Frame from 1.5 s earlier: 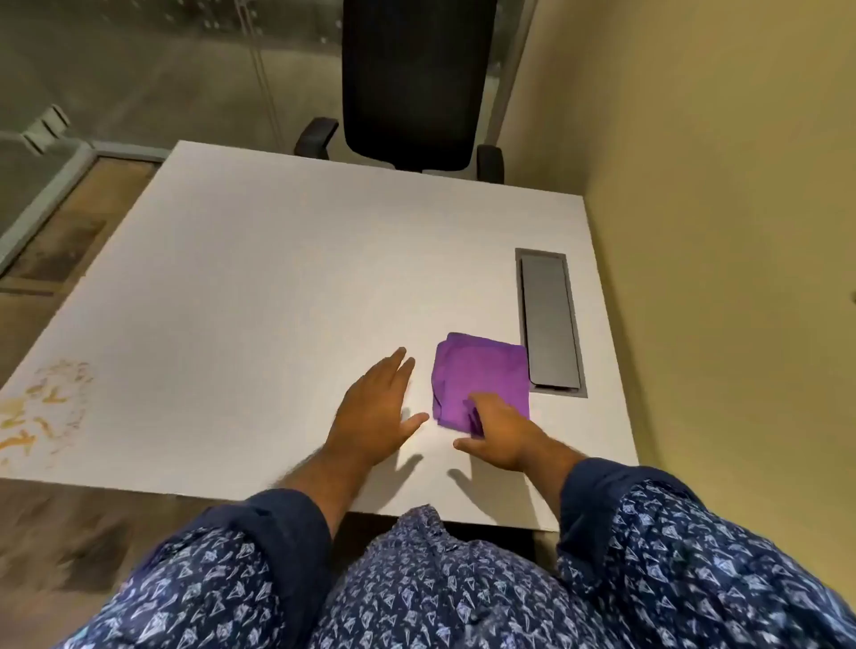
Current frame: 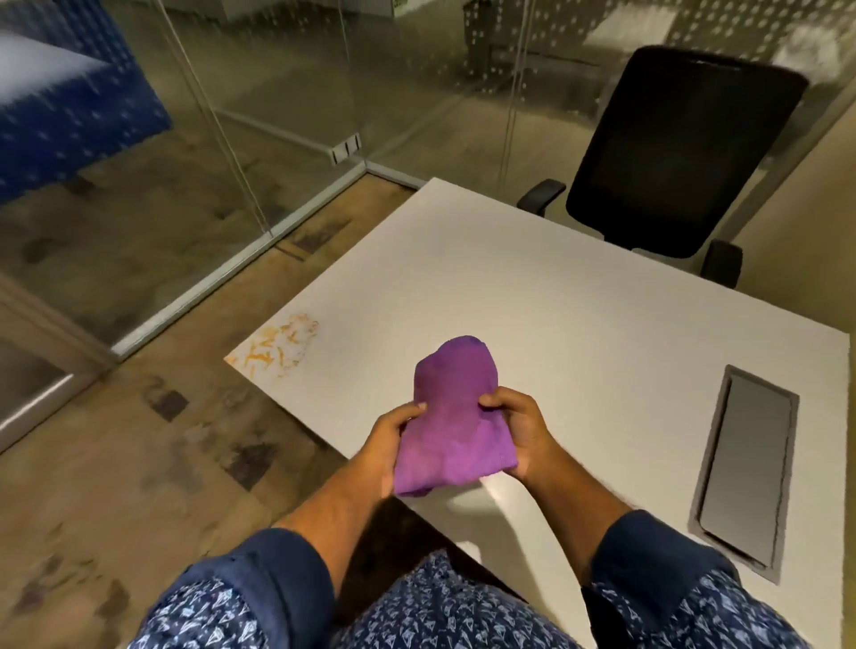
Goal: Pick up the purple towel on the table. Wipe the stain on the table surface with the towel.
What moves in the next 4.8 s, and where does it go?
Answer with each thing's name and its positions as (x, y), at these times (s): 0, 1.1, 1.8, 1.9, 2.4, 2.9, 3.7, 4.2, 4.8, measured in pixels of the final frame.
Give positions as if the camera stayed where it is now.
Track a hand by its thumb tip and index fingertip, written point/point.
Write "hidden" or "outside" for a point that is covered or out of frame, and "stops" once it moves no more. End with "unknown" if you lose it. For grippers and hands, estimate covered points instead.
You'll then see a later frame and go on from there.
purple towel: (455, 419) (322, 306) (355, 299) (343, 324) (352, 322) (356, 325) (299, 335) (288, 327) (297, 334)
left hand: (423, 409)/(437, 410) (213, 307)/(221, 296) (252, 291)/(262, 286) (258, 290)/(269, 286) (329, 299)/(346, 291) (347, 290)/(366, 286) stops
right hand: (459, 408)/(433, 399) (330, 291)/(326, 289) (329, 320)/(343, 309) (317, 339)/(339, 329) (325, 326)/(354, 329) (326, 332)/(355, 330) (274, 337)/(302, 335) (266, 320)/(294, 313) (280, 323)/(304, 312)

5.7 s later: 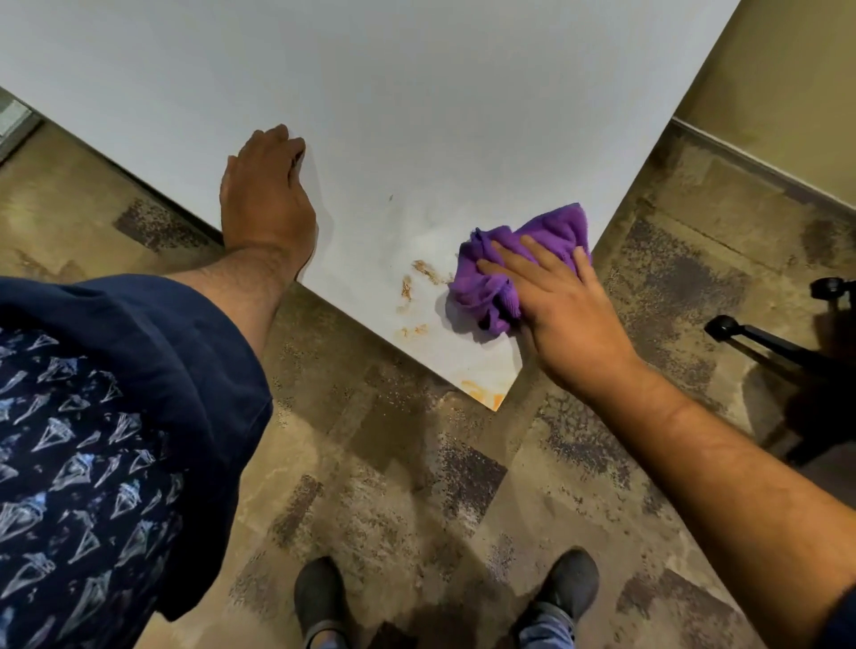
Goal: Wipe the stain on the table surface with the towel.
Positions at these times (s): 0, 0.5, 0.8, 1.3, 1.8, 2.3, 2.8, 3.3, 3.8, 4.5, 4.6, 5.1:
purple towel: (516, 266) (425, 251) (422, 283) (433, 323) (464, 355) (388, 236) (558, 225) (462, 321) (423, 275) (603, 431) (586, 403) (594, 384)
left hand: (288, 161)/(294, 142) (286, 160)/(292, 140) (282, 165)/(289, 143) (283, 165)/(292, 142) (282, 162)/(291, 144) (281, 167)/(292, 149) (280, 172)/(291, 142) (281, 173)/(294, 146) (300, 173)/(314, 153) (466, 254)/(472, 225) (466, 256)/(474, 226) (465, 265)/(473, 230)
right hand: (513, 298)/(486, 251) (406, 286)/(391, 220) (427, 304)/(397, 261) (439, 339)/(427, 305) (442, 363)/(451, 338) (371, 254)/(370, 228) (542, 247)/(540, 192) (460, 349)/(433, 294) (393, 284)/(396, 220) (606, 415)/(605, 419) (593, 397)/(596, 393) (603, 388)/(603, 380)

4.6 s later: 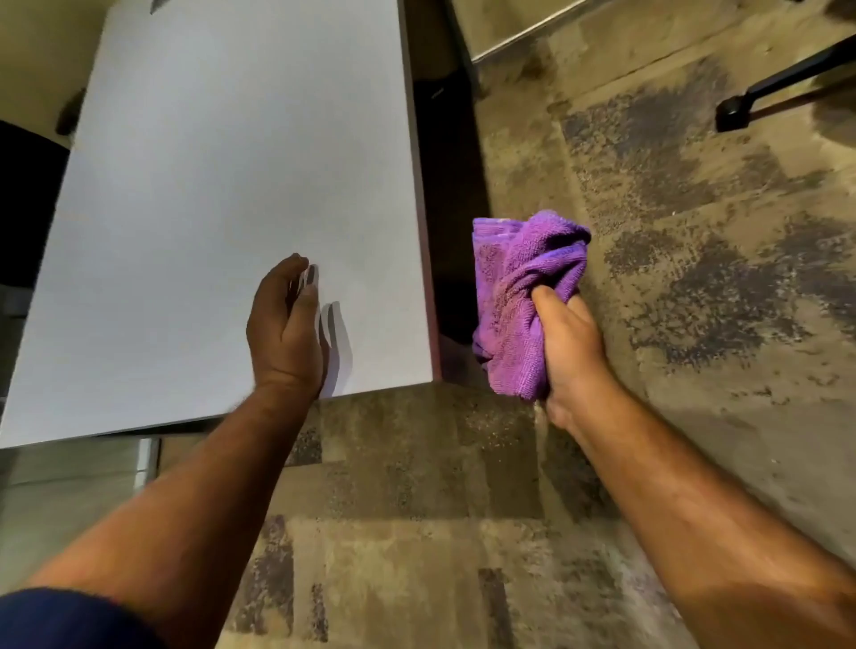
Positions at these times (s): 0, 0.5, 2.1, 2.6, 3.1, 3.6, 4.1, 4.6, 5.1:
purple towel: (526, 300) (547, 277) (485, 426) (371, 425) (289, 423) (368, 399) (332, 378) (287, 352) (322, 360)
left hand: (312, 285)/(309, 260) (332, 291)/(319, 262) (310, 330)/(321, 279) unknown
right hand: (531, 289)/(519, 285) (560, 273)/(549, 266) (470, 433)/(472, 418) unknown

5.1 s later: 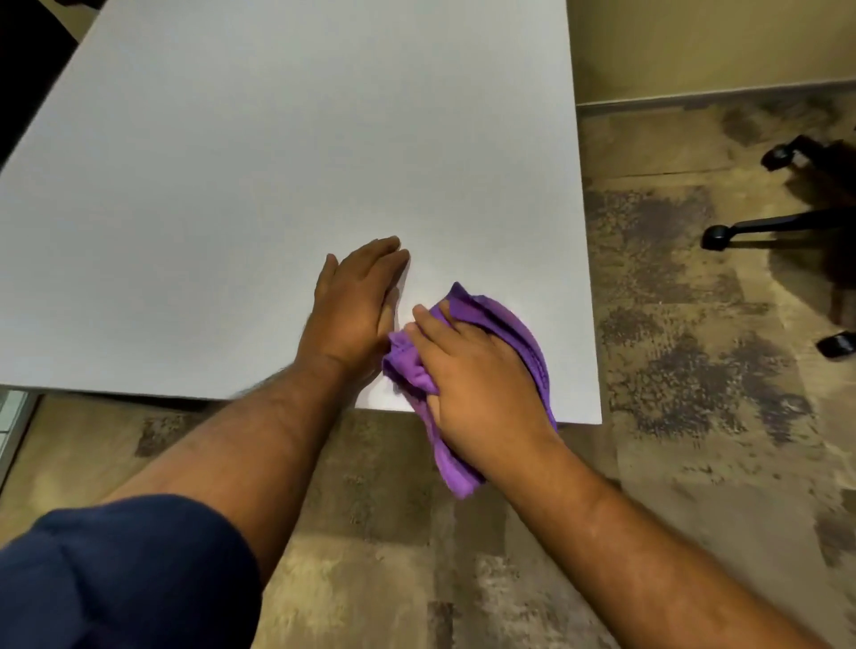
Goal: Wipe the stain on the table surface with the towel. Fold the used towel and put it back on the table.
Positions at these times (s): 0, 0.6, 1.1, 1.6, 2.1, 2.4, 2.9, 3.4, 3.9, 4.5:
purple towel: (468, 375) (494, 319) (544, 381) (562, 309) (483, 233) (507, 173) outside outside outside outside
left hand: (392, 287)/(402, 254) (390, 285)/(402, 253) (386, 284)/(396, 250) (384, 277)/(395, 248) (397, 264)/(411, 251) (398, 243)/(459, 263) outside outside outside outside
right hand: (432, 388)/(417, 328) (465, 279)/(460, 249) (522, 384)/(501, 366) (515, 276)/(498, 267) (516, 143)/(472, 139) outside unknown

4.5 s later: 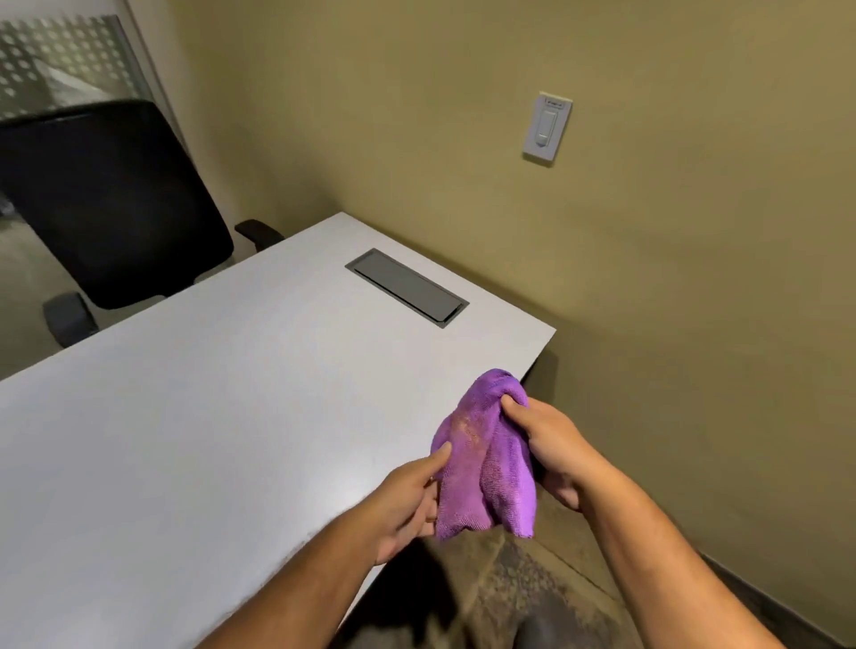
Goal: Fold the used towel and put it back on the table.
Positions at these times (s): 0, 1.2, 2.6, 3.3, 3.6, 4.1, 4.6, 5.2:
purple towel: (484, 455) (440, 366) (447, 291) (453, 276) (445, 259) (449, 276) (451, 279) (456, 332)
left hand: (455, 451)/(478, 472) (430, 376)/(371, 346) (427, 277)/(387, 272) (440, 268)/(436, 275) (442, 267)/(447, 263) (421, 269)/(408, 267) (457, 293)/(443, 290) (465, 352)/(426, 334)
right hand: (501, 398)/(480, 410) (479, 364)/(449, 346) (472, 299)/(447, 280) (466, 284)/(440, 257) (453, 264)/(439, 257) (449, 271)/(434, 239) (461, 287)/(442, 266) (464, 330)/(465, 323)

